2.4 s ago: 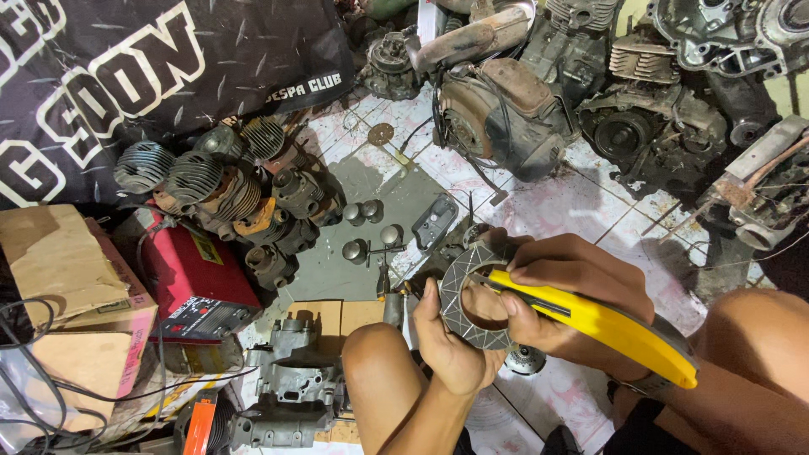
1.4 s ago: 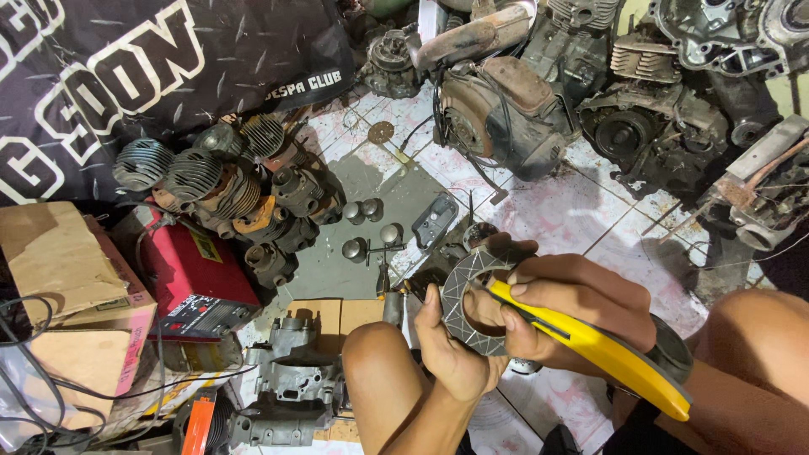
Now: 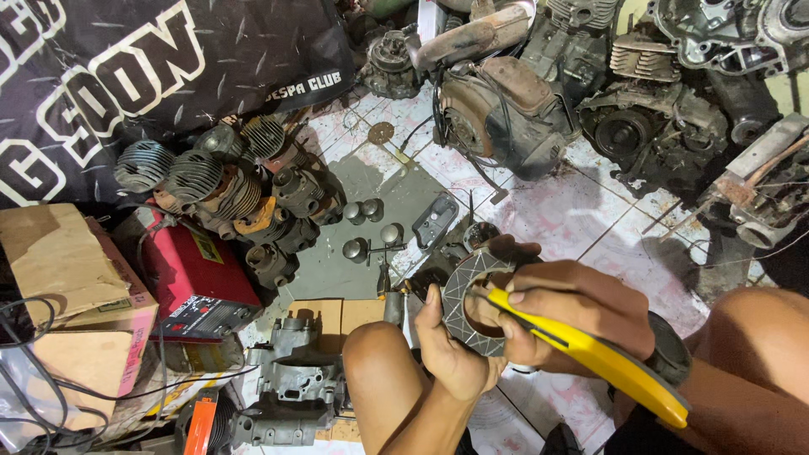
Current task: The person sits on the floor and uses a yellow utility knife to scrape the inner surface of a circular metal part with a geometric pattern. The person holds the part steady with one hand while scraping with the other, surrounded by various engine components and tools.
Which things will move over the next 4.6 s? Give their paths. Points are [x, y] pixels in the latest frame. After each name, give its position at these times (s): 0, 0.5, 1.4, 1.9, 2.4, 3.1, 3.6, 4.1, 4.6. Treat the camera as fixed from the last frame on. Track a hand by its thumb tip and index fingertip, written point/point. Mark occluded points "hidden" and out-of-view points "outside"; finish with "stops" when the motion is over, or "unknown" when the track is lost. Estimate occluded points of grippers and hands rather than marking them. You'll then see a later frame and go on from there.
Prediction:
left hand: [430, 297]/[495, 263] [430, 299]/[488, 265] [432, 297]/[486, 266] [434, 296]/[488, 271] [433, 298]/[499, 282] [434, 296]/[493, 264] [433, 295]/[494, 262] [433, 296]/[499, 263] [435, 296]/[505, 265]
right hand: [505, 335]/[514, 305] [500, 337]/[508, 306] [502, 346]/[507, 317] [500, 348]/[505, 318] [506, 357]/[504, 324] [511, 360]/[508, 328] [512, 366]/[503, 328] [513, 360]/[504, 323] [515, 355]/[509, 325]

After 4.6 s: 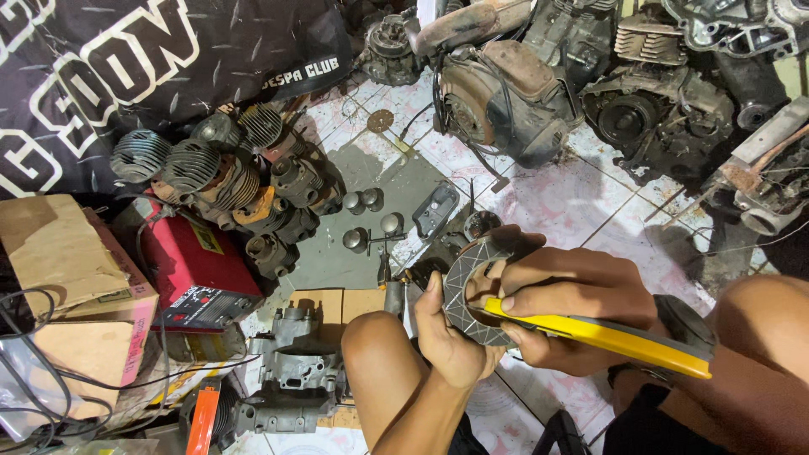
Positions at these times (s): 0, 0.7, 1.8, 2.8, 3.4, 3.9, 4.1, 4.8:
yellow utility knife: [599, 334] [595, 356] [573, 362] [576, 360] [575, 355] [599, 361] [587, 377] [575, 374]
patterned circular metal part: [492, 292] [489, 298] [475, 316] [477, 316] stops
left hand: [435, 284]/[506, 253] [434, 287]/[513, 252] [429, 282]/[500, 277] [435, 280]/[487, 274] [434, 277]/[484, 285] [436, 289]/[495, 287] [435, 280]/[515, 249] [436, 277]/[490, 283]
right hand: [517, 343]/[511, 313] [507, 359]/[500, 332] [491, 357]/[489, 325] [499, 361]/[490, 331] [499, 352]/[493, 323] [519, 353]/[519, 324] [507, 365]/[509, 331] [500, 365]/[504, 323]

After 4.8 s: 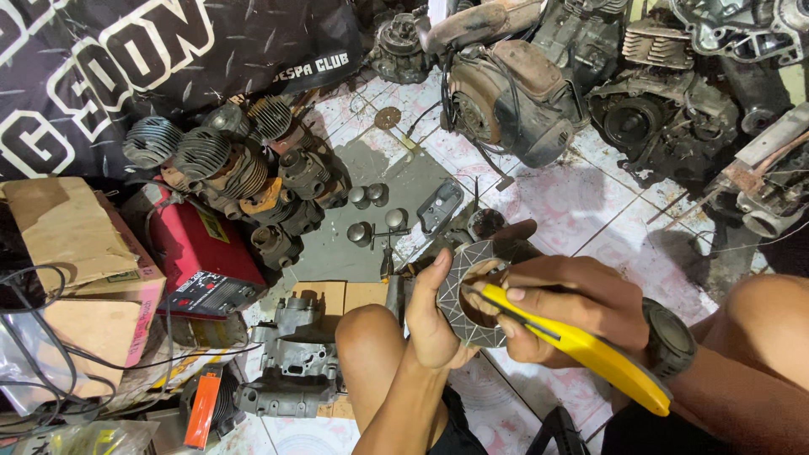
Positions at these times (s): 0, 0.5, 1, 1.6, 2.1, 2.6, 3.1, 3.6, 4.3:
left hand: [444, 259]/[496, 266] [445, 262]/[495, 265] [447, 260]/[503, 266] [445, 259]/[502, 258] [450, 263]/[509, 277] [450, 266]/[512, 272] [450, 263]/[513, 271] [452, 261]/[532, 263] [452, 262]/[506, 280]
right hand: [506, 336]/[511, 296] [510, 327]/[513, 295] [513, 328]/[516, 296] [508, 337]/[511, 304] [516, 349]/[516, 312] [514, 340]/[514, 304] [508, 345]/[511, 312] [509, 342]/[511, 313] [508, 338]/[511, 304]

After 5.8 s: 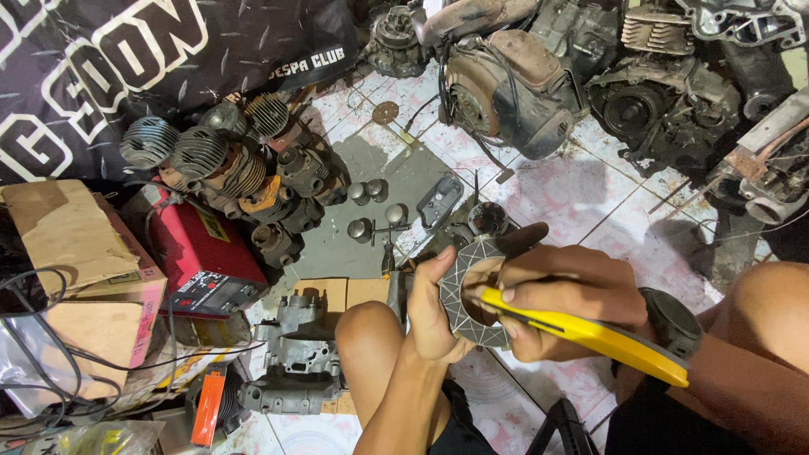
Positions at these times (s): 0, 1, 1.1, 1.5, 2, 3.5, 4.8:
yellow utility knife: [587, 331] [589, 332] [588, 329] [589, 334] [587, 332] [591, 331] [551, 321]
left hand: [451, 256]/[498, 278] [449, 258]/[512, 261] [450, 256]/[505, 264] [450, 258]/[512, 272] [450, 258]/[505, 275] [452, 256]/[516, 263] [433, 257]/[515, 246]
right hand: [510, 342]/[510, 304] [513, 338]/[512, 302] [507, 329]/[509, 295] [514, 342]/[513, 306] [517, 351]/[511, 305] [513, 342]/[511, 307] [516, 310]/[491, 282]

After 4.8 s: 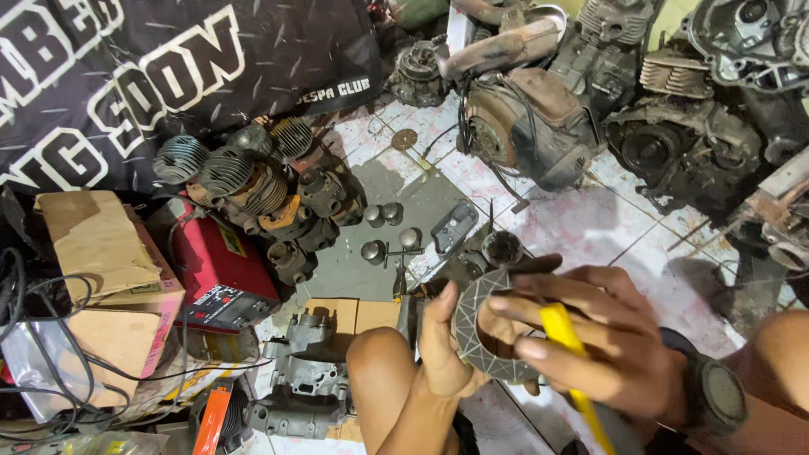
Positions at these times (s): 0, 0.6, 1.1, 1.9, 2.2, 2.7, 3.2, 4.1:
yellow utility knife: [571, 364] [648, 356] [622, 341] [602, 352] [603, 354] stops
patterned circular metal part: [502, 325] [509, 306] [510, 312] [500, 315] stops
left hand: [453, 290]/[535, 284] [460, 276]/[542, 275] [463, 278]/[537, 290] [455, 282]/[511, 295] [456, 285]/[513, 296] [458, 282]/[509, 301] [460, 283]/[500, 306] [464, 283]/[495, 323]
right hand: [536, 350]/[512, 321] [600, 357]/[569, 308] [545, 339]/[543, 298] [526, 342]/[524, 314] [528, 350]/[525, 319] [525, 347]/[521, 317] [526, 352]/[522, 318] [524, 357]/[522, 321]

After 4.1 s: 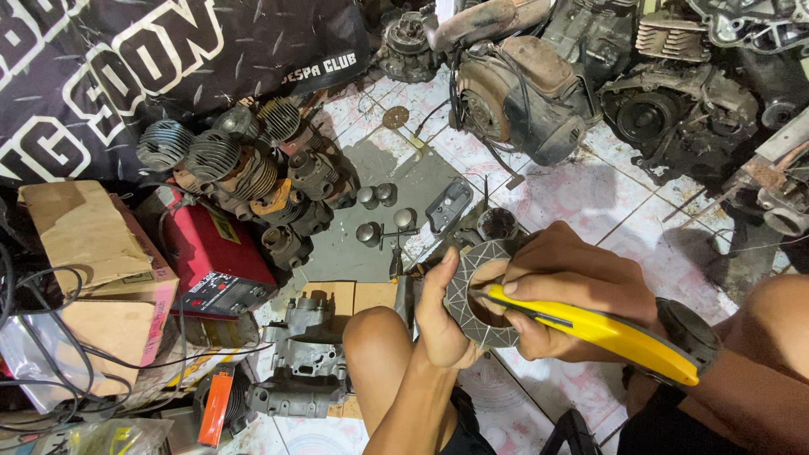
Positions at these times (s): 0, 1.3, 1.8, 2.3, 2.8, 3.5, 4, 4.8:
yellow utility knife: [592, 327] [596, 330] [596, 333] [598, 330] [595, 334] [589, 258] [605, 253] [594, 329]
patterned circular metal part: [493, 293] [493, 294] [492, 295] [494, 294] [492, 295] [522, 271] [527, 261] [497, 280]
left hand: [454, 257]/[486, 296] [452, 259]/[498, 280] [453, 258]/[493, 286] [456, 258]/[499, 284] [453, 258]/[499, 275] [462, 254]/[530, 245] [486, 269]/[537, 237] [443, 254]/[507, 226]
right hand: [514, 328]/[512, 293] [515, 328]/[514, 297] [517, 330]/[513, 296] [523, 325]/[516, 288] [520, 328]/[517, 292] [534, 234]/[532, 205] [544, 228]/[548, 198] [509, 315]/[513, 282]

